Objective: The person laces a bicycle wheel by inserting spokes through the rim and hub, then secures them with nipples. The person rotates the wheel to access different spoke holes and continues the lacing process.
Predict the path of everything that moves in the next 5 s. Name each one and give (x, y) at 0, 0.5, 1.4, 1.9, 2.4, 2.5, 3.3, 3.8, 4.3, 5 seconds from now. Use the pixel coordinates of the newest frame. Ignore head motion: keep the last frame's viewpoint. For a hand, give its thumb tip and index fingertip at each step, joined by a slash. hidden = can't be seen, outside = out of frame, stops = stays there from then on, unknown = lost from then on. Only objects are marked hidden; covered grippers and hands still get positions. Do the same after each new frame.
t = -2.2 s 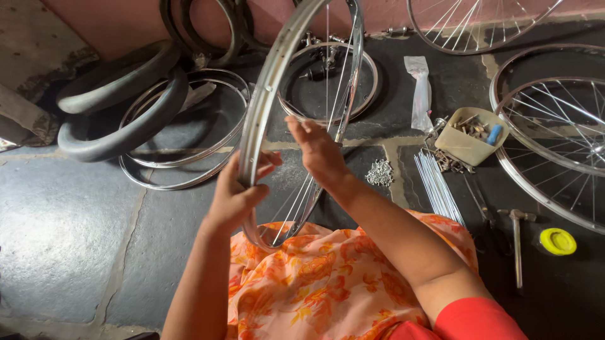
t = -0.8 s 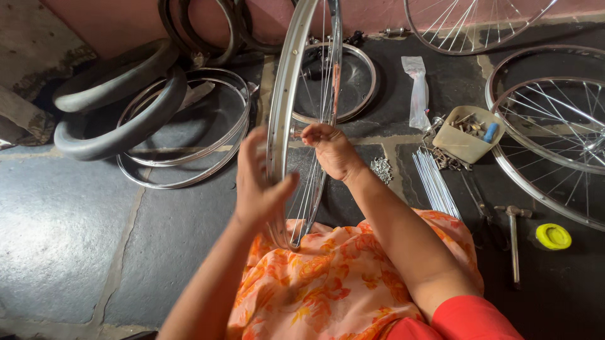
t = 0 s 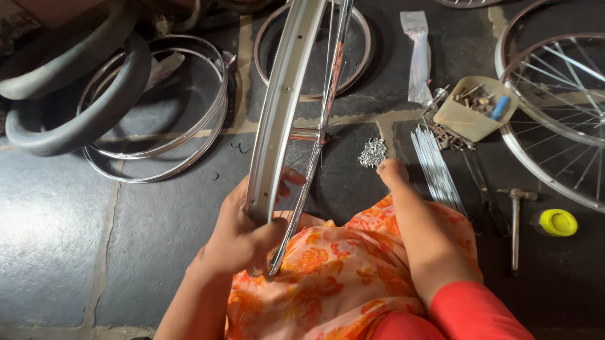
partly laced silver bicycle wheel: (298, 127) (289, 124) (312, 118) (315, 115) (300, 116) (297, 115) (303, 117) (306, 118) (303, 121) (299, 121)
left hand: (276, 223)/(292, 182) (267, 222)/(279, 183) (358, 174)/(364, 152) (345, 149)/(352, 147) (340, 170)/(342, 173) (339, 160)/(340, 162) (340, 175)/(346, 172) (345, 171)/(350, 170) (343, 170)/(349, 164) (339, 169)/(349, 164)
right hand: (375, 167)/(378, 166) (372, 166)/(381, 164) (350, 239)/(351, 234) (346, 244)/(346, 238) (339, 259)/(340, 253) (339, 259)/(340, 253) (351, 260)/(350, 253) (365, 199)/(367, 192) (353, 189)/(350, 178) (349, 190)/(347, 179)

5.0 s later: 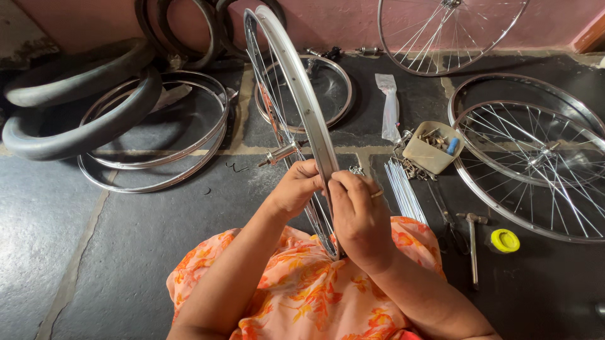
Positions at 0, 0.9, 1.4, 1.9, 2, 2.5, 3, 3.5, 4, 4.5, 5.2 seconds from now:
partly laced silver bicycle wheel: (295, 134) (297, 135) (298, 135) (296, 135) (295, 134) (295, 135) (296, 132) (299, 132) (251, 122) (259, 120) (267, 123)
left hand: (325, 180)/(333, 178) (325, 182)/(334, 177) (328, 186)/(335, 178) (327, 187)/(335, 184) (328, 184)/(335, 183) (324, 178)/(331, 180) (321, 178)/(328, 175) (323, 164)/(332, 168) (222, 178)/(220, 138) (192, 176)/(197, 141) (189, 182)/(199, 149)
right hand: (334, 189)/(333, 178) (370, 201)/(361, 175) (362, 236)/(360, 212) (360, 238)/(359, 216) (358, 239)/(356, 216) (348, 238)/(347, 216) (347, 239)/(343, 218) (343, 233)/(343, 211) (294, 192)/(286, 190) (303, 129)/(303, 129) (301, 126)/(301, 129)

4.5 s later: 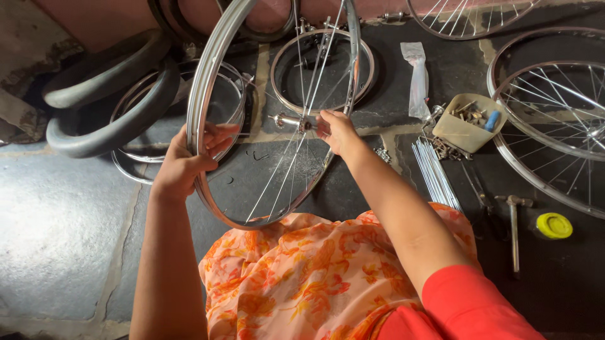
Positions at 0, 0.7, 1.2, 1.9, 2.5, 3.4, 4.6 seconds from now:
partly laced silver bicycle wheel: (276, 106) (284, 108) stops
left hand: (212, 168)/(214, 134) (210, 175)/(216, 141) (212, 178)/(218, 145) (218, 181)/(223, 151) (217, 180)/(222, 150) (216, 182)/(216, 155) (217, 185)/(219, 157)
right hand: (323, 111)/(323, 111) (320, 108)/(321, 111) (316, 94)/(315, 91) (323, 95)/(322, 97) (316, 100)/(314, 97) (318, 103)/(319, 104) (333, 80)/(331, 77)

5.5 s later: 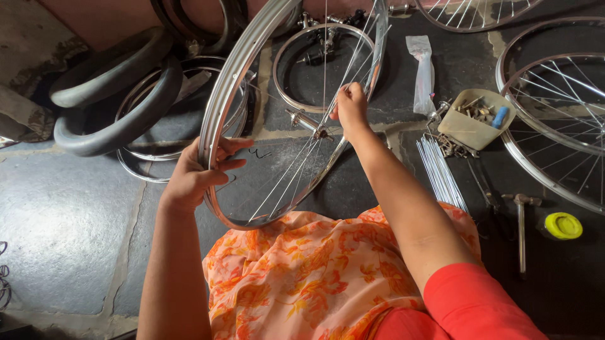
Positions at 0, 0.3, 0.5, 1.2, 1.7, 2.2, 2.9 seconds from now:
partly laced silver bicycle wheel: (295, 110) (295, 110) (295, 110) (312, 102) (334, 95) (340, 95) (335, 93)
left hand: (222, 181)/(227, 152) (221, 183)/(225, 154) (223, 181)/(226, 154) (240, 137)/(254, 98) (320, 26)/(318, 24) (327, 16)/(316, 24) (316, 18)/(304, 22)
right hand: (339, 90)/(339, 90) (334, 110)/(333, 108) (334, 108)/(333, 106) (342, 113)/(346, 112) (362, 114)/(365, 113) (368, 110)/(370, 110) (356, 116)/(361, 113)

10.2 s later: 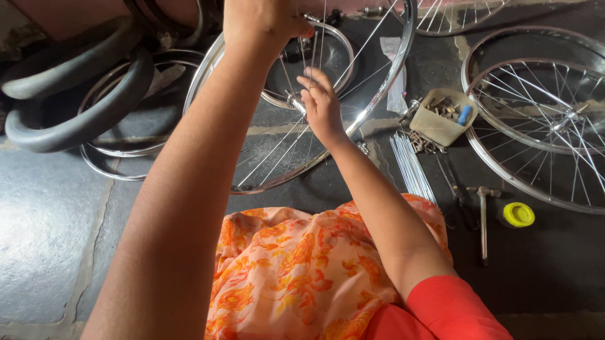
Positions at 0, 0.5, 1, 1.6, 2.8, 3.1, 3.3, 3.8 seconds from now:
partly laced silver bicycle wheel: (301, 87) (301, 91) (293, 91) (283, 94) (271, 111) (275, 112) (264, 115) (247, 110)
right hand: (306, 93)/(302, 79) (348, 93)/(354, 82) (336, 87)/(350, 64) (297, 76)/(292, 51) (271, 101)/(268, 96) (275, 103)/(269, 92) (318, 119)/(313, 105) (364, 172)/(366, 165)

